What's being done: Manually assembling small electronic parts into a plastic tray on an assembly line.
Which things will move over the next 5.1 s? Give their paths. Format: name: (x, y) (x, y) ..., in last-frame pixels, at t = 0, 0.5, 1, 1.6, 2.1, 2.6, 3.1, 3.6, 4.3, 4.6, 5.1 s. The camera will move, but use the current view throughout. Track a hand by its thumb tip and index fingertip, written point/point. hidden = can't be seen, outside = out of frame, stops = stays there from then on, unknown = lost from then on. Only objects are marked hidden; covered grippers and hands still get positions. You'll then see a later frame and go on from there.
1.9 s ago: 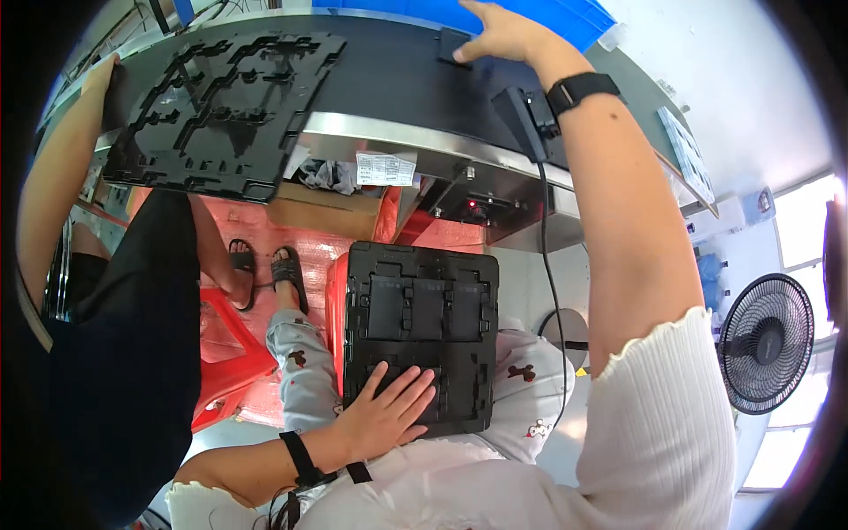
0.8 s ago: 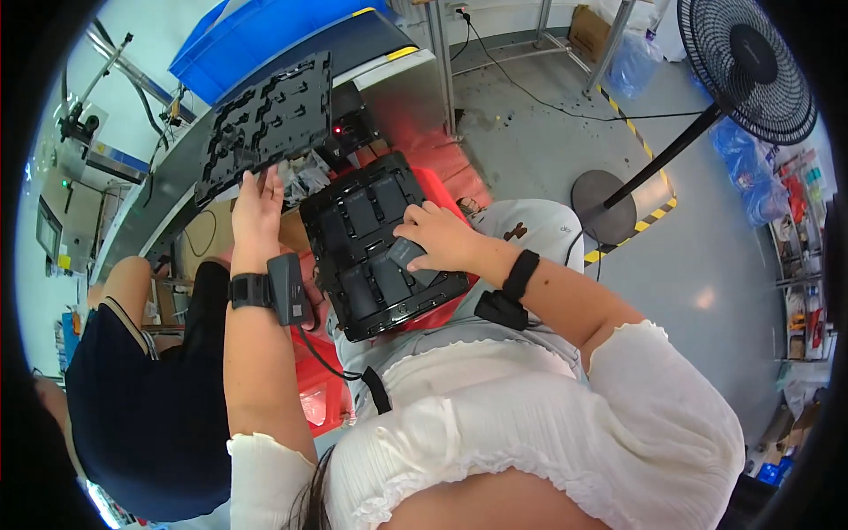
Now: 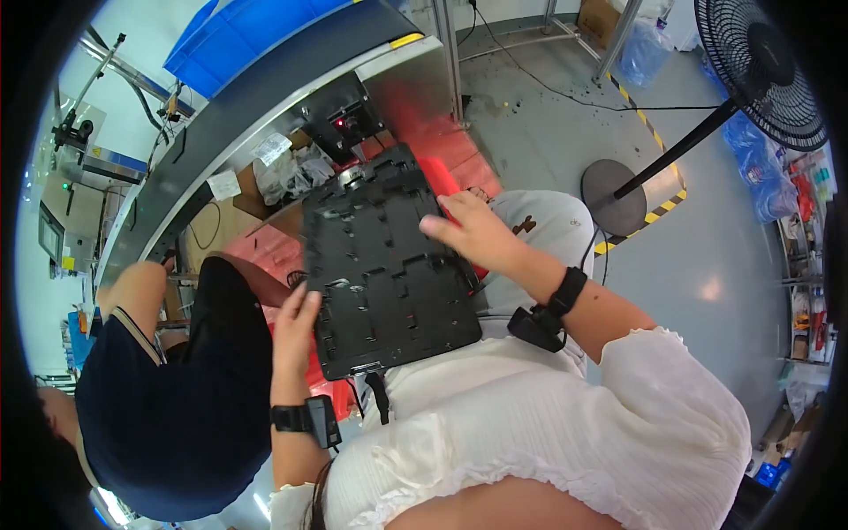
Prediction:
black plastic tray: (387, 272) (390, 240) (397, 256) (385, 246) stops
flat black battery: hidden (200, 94) (200, 94) (312, 34) (327, 174) (375, 213) (364, 214) stops
flat black battery: hidden (142, 176) (142, 176) (200, 123) (214, 103) (325, 217) (343, 234) (334, 230) stops
flat black battery: hidden hidden (178, 117) (178, 117) (178, 117) (178, 117) (178, 117) (260, 65) (387, 199) (401, 197) (397, 200)
flat black battery: hidden hidden hidden hidden hidden (138, 175) (138, 175) (168, 156) (197, 140) (294, 219) (367, 297)
left hand: (315, 295)/(315, 280) (342, 266)/(346, 270) (343, 315)/(341, 305) (204, 130)/(198, 116) (235, 106)/(220, 86) (350, 244)/(318, 193) (358, 250)/(343, 220) (185, 103)/(174, 97) (206, 142)/(193, 125) (302, 251)/(279, 182) (393, 316)/(369, 272)
right hand: (428, 226)/(444, 199) (423, 199)/(444, 209) (388, 176)/(400, 156) (331, 34)/(322, 14) (349, 164)/(340, 159) (386, 244)/(371, 221) (277, 125)/(283, 121) (268, 72)/(267, 52) (395, 215)/(376, 190) (418, 223)/(403, 203) (416, 218)/(400, 198)

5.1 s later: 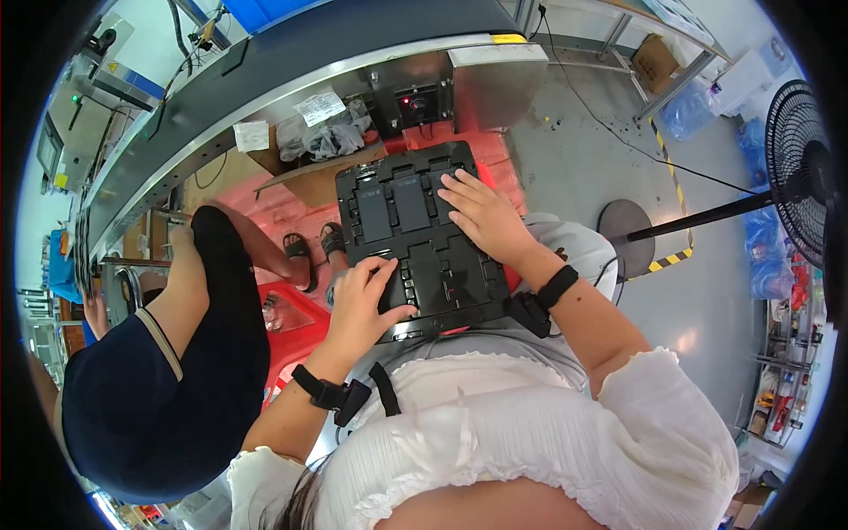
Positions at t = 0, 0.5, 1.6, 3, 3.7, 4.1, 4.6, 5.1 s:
flat black battery: (232, 58) (232, 58) (464, 270) (461, 271) (461, 271) hidden hidden hidden
flat black battery: (155, 119) (155, 119) (247, 66) (422, 278) (421, 279) hidden hidden hidden
black plastic tray: hidden (114, 181) (114, 181) (114, 181) (344, 54) (405, 235) (418, 236) (418, 236)
left hand: (409, 313)/(394, 263) (396, 312)/(390, 272) (260, 66)/(247, 46) (430, 295)/(428, 253) (389, 276)/(382, 248) (352, 260)/(344, 261) (361, 237)/(351, 246) (171, 138)/(202, 110)
right hand: (454, 218)/(443, 193) (358, 6)/outside (464, 272)/(456, 251) (501, 278)/(497, 253) (412, 101)/(396, 72) (408, 344)/(398, 295) (455, 270)/(442, 225) (350, 395)/(334, 350)

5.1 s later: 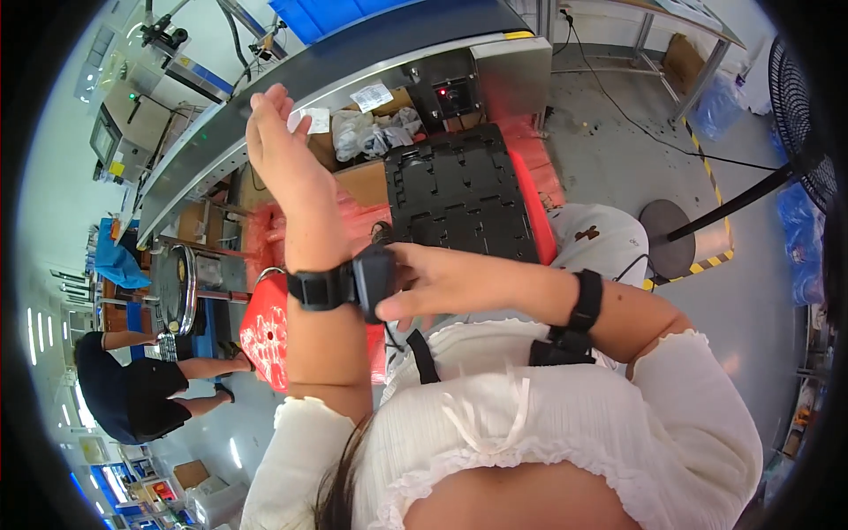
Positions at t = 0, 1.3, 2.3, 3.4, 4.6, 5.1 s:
left hand: (260, 98)/(280, 88) (331, 176)/(342, 165) (373, 176)/(382, 174) (334, 172)/(346, 165) (552, 211)/(571, 238) (561, 217)/(562, 255)
right hand: (380, 308)/(373, 284) (393, 328)/(399, 307) (424, 287)/(426, 276) (424, 229)/(422, 309) (571, 140)/(558, 140) (551, 129)/(563, 128)

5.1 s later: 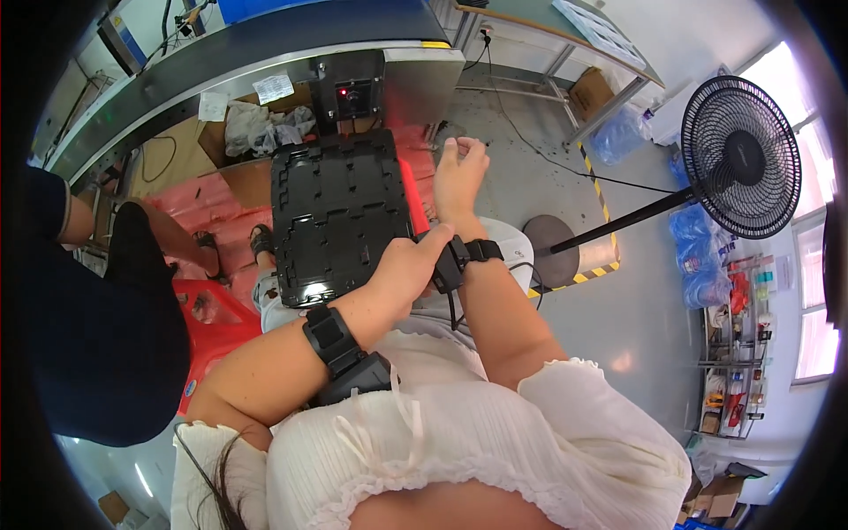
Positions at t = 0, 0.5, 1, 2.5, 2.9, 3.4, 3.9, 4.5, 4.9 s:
left hand: (451, 227)/(449, 264) (353, 198)/(362, 217) (298, 214)/(296, 214) (329, 239)/(314, 220) (330, 244)/(311, 222) (328, 239)/(310, 216) (321, 236)/(310, 218) (324, 241)/(309, 223) (324, 242)/(308, 225)
right hand: (449, 141)/(461, 141) (477, 191)/(464, 193) (434, 202)/(430, 215) (397, 227)/(400, 220) (396, 228)/(401, 219) (395, 225)/(400, 222) (392, 223)/(398, 219) (514, 241)/(527, 235) (517, 243)/(532, 237)

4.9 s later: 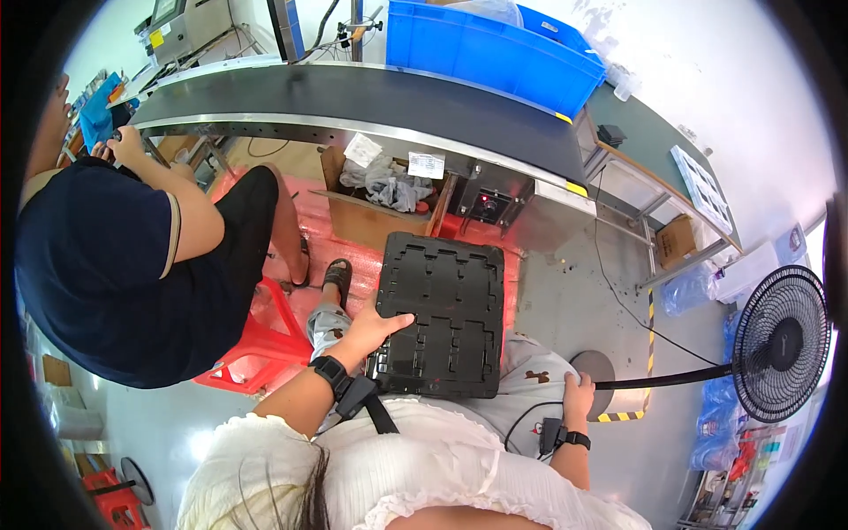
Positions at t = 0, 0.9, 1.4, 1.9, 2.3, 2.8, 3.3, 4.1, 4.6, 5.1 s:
flat black battery: hidden (286, 74) (286, 74) (286, 74) (286, 74) (396, 82) (393, 240) (399, 263) (404, 263) (410, 264)
flat black battery: hidden hidden hidden hidden (255, 73) hidden hidden (423, 85) (472, 101) (465, 149)
left hand: (412, 318)/(401, 293) (411, 316)/(402, 291) (414, 317)/(404, 292) (406, 334)/(400, 293) (410, 351)/(389, 303) (411, 357)/(389, 305) (405, 343)/(387, 295) (418, 321)/(428, 286) unknown
right hand: (567, 375)/(581, 373) (568, 375)/(579, 373) (570, 382)/(581, 381) (545, 379)/(567, 360) (453, 94)/(458, 91) (416, 90)/(430, 70) (421, 248)/(410, 229) (421, 88)/(429, 60) (466, 107)/(488, 91) (485, 136)/(481, 125)

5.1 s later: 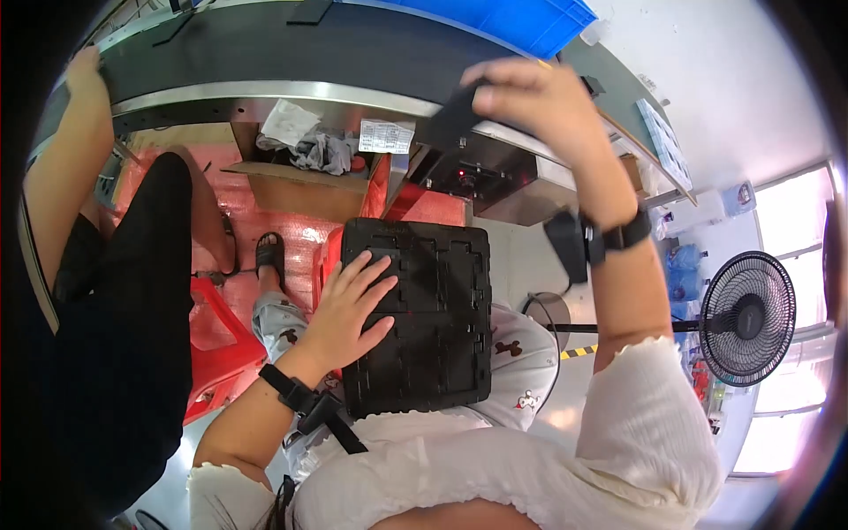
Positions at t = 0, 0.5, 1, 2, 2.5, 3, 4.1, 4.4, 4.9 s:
flat black battery: (453, 117) (419, 276) (429, 274) stops
flat black battery: (310, 11) (310, 11) (467, 47) (454, 280) (458, 271) stops
flat black battery: (172, 28) (172, 28) (172, 28) (395, 87) (374, 363) (380, 356) (396, 355) (396, 355) hidden
flat black battery: hidden (462, 14) (462, 14) (462, 14) (462, 14) (462, 14) (496, 257) (438, 343) (434, 347)
flat black battery: hidden hidden hidden outside outside outside (410, 20) (451, 67) (458, 364)
left hand: (387, 322)/(392, 280) (411, 334)/(420, 284) (381, 100)/(392, 62) (398, 133)/(401, 66) (372, 397)/(385, 340) (381, 386)/(383, 333) (408, 36)/(410, 8) (471, 92)/(461, 49) (423, 380)/(438, 324)
right hand: (483, 100)/(473, 81) (485, 92)/(485, 84) (470, 66)/(467, 39) (453, 270)/(455, 242) (754, 425)/(747, 432) unknown

